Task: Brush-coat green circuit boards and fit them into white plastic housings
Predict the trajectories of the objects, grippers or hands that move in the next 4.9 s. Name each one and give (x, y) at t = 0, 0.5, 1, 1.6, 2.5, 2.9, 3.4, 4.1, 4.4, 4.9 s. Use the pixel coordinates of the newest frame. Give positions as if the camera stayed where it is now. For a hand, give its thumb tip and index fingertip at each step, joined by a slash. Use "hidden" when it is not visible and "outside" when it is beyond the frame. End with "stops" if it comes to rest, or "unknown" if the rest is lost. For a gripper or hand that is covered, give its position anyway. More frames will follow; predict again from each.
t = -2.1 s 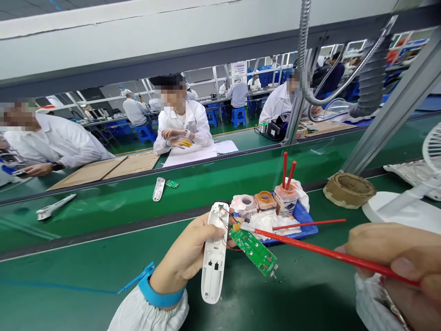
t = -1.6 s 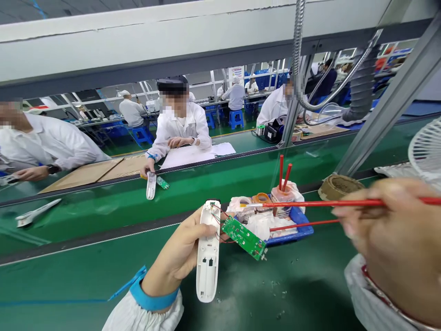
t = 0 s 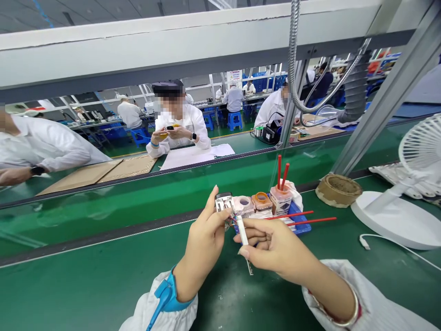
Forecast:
white plastic housing: (224, 210) (230, 242) (241, 262) (238, 251) (247, 251) (244, 233) (242, 235) (238, 231) (235, 233) (235, 243)
green circuit board: (245, 242) (251, 232) (263, 234) (256, 235) (246, 225) (254, 224) (255, 224) (246, 228) (239, 234) (244, 228)
left hand: (223, 221)/(234, 215) (233, 224)/(241, 209) (252, 231)/(253, 211) (246, 235)/(251, 214) (240, 229)/(247, 205) (251, 228)/(231, 195) (243, 223)/(234, 195) (237, 223)/(247, 209) (232, 223)/(244, 215) (237, 219)/(242, 202)
right hand: (239, 253)/(235, 243) (244, 229)/(237, 213) (254, 230)/(245, 208) (256, 240)/(241, 214) (245, 231)/(238, 210) (251, 224)/(244, 202) (251, 226)/(246, 201) (248, 235)/(240, 211) (239, 236)/(236, 216) (242, 228)/(239, 206)

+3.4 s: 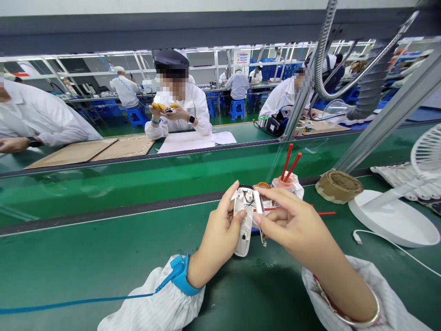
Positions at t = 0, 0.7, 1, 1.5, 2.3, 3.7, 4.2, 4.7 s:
white plastic housing: (243, 222) (240, 219) (237, 220) (236, 230) (239, 225) stops
green circuit board: (260, 213) (250, 216) (241, 222) (247, 216) (257, 220) (246, 217) (245, 217) (241, 217)
left hand: (246, 211)/(237, 183) (239, 211)/(251, 198) (234, 211)/(247, 203) (239, 207)/(246, 190) (243, 208)/(246, 190) (233, 201)/(230, 183) (237, 203)/(232, 185) (245, 205)/(231, 185)
right hand: (255, 215)/(252, 189) (252, 223)/(245, 198) (241, 224)/(240, 204) (245, 216)/(244, 193) (253, 220)/(248, 196) (244, 216)/(242, 196) (245, 215)/(242, 198) (245, 213)/(236, 199)

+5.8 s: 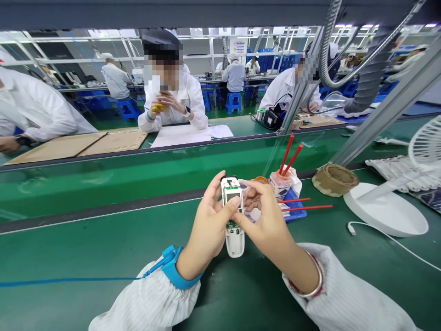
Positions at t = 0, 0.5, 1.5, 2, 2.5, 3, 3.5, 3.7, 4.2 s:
white plastic housing: (234, 219) (231, 216) (236, 228) (232, 230) (232, 242) (222, 206) (224, 205) (226, 212) (226, 208)
green circuit board: (234, 208) (229, 203) (235, 212) (235, 214) (236, 226) (234, 207) (236, 206) stops
left hand: (238, 196)/(225, 172) (232, 192)/(217, 171) (239, 211)/(242, 186) (240, 219)/(248, 190) (243, 237)/(249, 204) (238, 222)/(234, 190) (236, 213)/(236, 191) (240, 218)/(235, 191) (236, 211)/(238, 190)
right hand: (233, 210)/(239, 186) (226, 212)/(220, 209) (242, 214)/(235, 197) (240, 224)/(238, 208) (244, 235)/(239, 226) (234, 224)/(235, 191) (236, 215)/(233, 188) (239, 215)/(231, 193) (239, 213)/(238, 195)

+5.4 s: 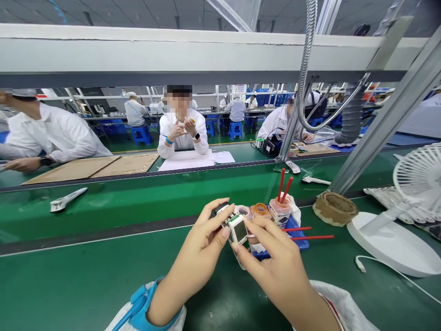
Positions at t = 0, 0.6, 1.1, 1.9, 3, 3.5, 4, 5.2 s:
green circuit board: (239, 233) (240, 233) (243, 231) (232, 225) (228, 222) (230, 227) (231, 232) (231, 227)
left hand: (230, 228)/(241, 209) (228, 226)/(238, 204) (241, 228)/(237, 203) (234, 216)/(235, 202) (232, 216)/(223, 201) (233, 215)/(227, 206) (234, 219)/(229, 207) (237, 219)/(226, 208)
right hand: (242, 242)/(240, 221) (241, 242)/(239, 221) (245, 234)/(241, 220) (232, 236)/(232, 210) (226, 231)/(229, 212) (227, 232)/(229, 217) (230, 237)/(231, 219) (226, 233)/(230, 218)

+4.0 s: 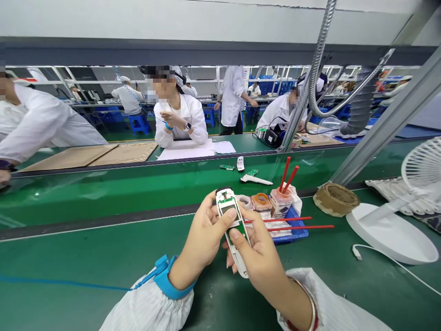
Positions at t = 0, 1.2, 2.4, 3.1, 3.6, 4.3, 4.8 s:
red-handled brush: (272, 220) (272, 220) (272, 220) (285, 227) (302, 192) (300, 221) (287, 233)
white plastic housing: (234, 233) (234, 229) (222, 173) stops
white plastic housing: (256, 178) (256, 178) (221, 185) (183, 194) (185, 216) (189, 227) (184, 227)
green circuit board: (252, 172) (252, 172) (215, 175) (195, 182) (207, 199) (217, 222) (215, 220)
left hand: (236, 207)/(230, 196) (239, 208)/(227, 197) (222, 181)/(220, 178) (189, 186)/(185, 181) (191, 197)/(194, 194) (204, 208)/(209, 208) (202, 206)/(205, 209)
right hand: (231, 226)/(232, 208) (227, 221)/(230, 207) (278, 220)/(273, 221) (277, 217)/(270, 228) (298, 180)/(284, 195) (282, 210)/(272, 215) unknown

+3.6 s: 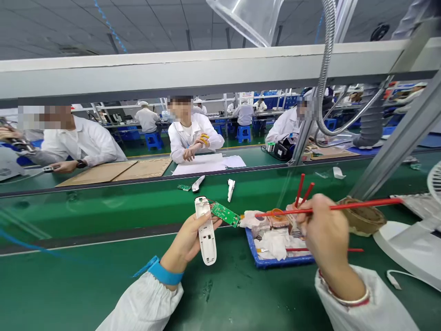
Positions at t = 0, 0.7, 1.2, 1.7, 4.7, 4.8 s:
red-handled brush: (320, 209) (321, 238) (310, 249) (298, 261) hidden (316, 215)
white plastic housing: (206, 231) (212, 242) (208, 242) (207, 241) (191, 187) (186, 191)
green circuit board: (226, 214) (238, 237) (236, 235) (234, 240) (202, 190) (197, 190)
left hand: (211, 212)/(213, 209) (225, 223)/(229, 223) (223, 221)/(225, 223) (223, 224)/(224, 224) (203, 183)/(198, 181) (192, 187)/(188, 186)
right hand: (316, 197)/(302, 211) (303, 226)/(294, 231) unknown

